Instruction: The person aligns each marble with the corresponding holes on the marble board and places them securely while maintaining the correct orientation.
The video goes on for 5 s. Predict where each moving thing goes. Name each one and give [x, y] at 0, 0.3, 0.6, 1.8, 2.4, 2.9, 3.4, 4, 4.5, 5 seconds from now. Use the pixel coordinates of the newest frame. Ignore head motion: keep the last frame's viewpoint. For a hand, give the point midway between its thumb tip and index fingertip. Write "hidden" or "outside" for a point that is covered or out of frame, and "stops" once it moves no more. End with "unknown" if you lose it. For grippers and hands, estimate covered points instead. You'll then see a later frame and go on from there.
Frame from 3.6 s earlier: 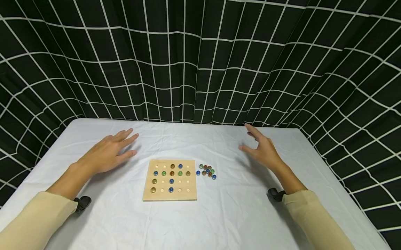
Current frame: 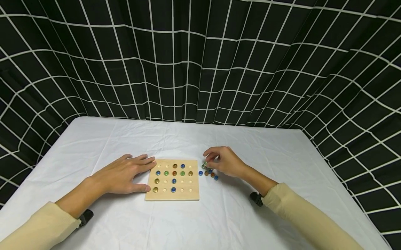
green glass marble: [206, 164] [199, 165] [193, 164] stops
amber glass marble: hidden hidden hidden hidden [212, 167] [212, 166] [211, 164] [200, 171] [192, 177] [191, 180]
right hand: [209, 162] [202, 162] [196, 163] [211, 162] [215, 167] [213, 166] [214, 164] [203, 171] [195, 178] [193, 180]

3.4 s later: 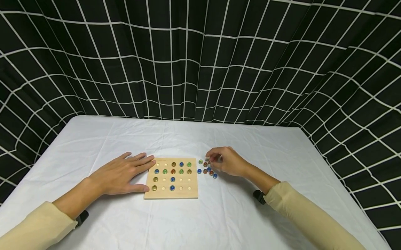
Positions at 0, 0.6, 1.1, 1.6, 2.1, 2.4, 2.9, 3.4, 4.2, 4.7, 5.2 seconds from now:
amber glass marble: [209, 162] [198, 169] [191, 176] [189, 179] stops
blue glass marble: [215, 176] [215, 176] [215, 176] [215, 176] [215, 176] [215, 176] [215, 176] [215, 175] [211, 173] [203, 176] [194, 184]
right hand: [212, 162] [202, 169] [194, 176] [192, 178] [204, 163] [210, 163] [217, 170] [217, 174] [214, 171] [206, 176] [195, 185]

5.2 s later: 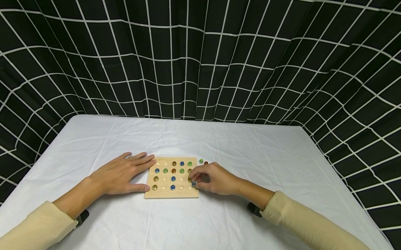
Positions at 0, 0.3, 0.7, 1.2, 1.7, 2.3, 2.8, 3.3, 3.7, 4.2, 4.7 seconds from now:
blue glass marble: [209, 167] [209, 167] [209, 167] [209, 167] [209, 167] [209, 166] [209, 165] [205, 164] [196, 170] [186, 180] [181, 185]
right hand: [196, 184] [194, 186] [193, 187] [204, 170] [212, 163] [212, 165] [211, 165] [208, 163] [198, 170] [189, 180] [183, 185]

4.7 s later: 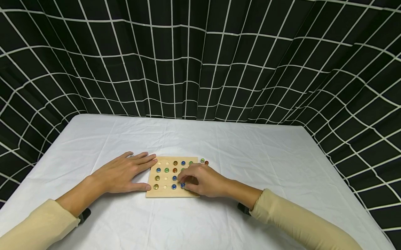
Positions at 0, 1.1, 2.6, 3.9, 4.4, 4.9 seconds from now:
red-orange glass marble: hidden hidden [210, 171] [186, 175] [183, 177] [183, 178]
right hand: [184, 185] [202, 168] [212, 170] [188, 175] [184, 177] [191, 169]

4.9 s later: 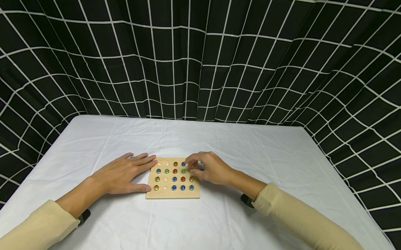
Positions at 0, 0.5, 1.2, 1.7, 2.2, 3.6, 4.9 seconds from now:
reddish-brown glass marble: hidden hidden [207, 164] [207, 164] [201, 163] [167, 184] [165, 187]
right hand: [191, 170] [205, 162] [209, 162] [209, 161] [203, 162] [168, 184] [196, 163]

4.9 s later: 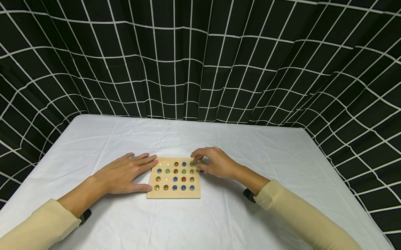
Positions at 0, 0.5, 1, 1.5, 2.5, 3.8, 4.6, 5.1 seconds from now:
brown glass marble: hidden hidden [207, 168] [203, 166] [182, 168] [166, 179] stops
right hand: [197, 163] [207, 166] [210, 167] [206, 165] [184, 168] [167, 177] [191, 159] [204, 159]

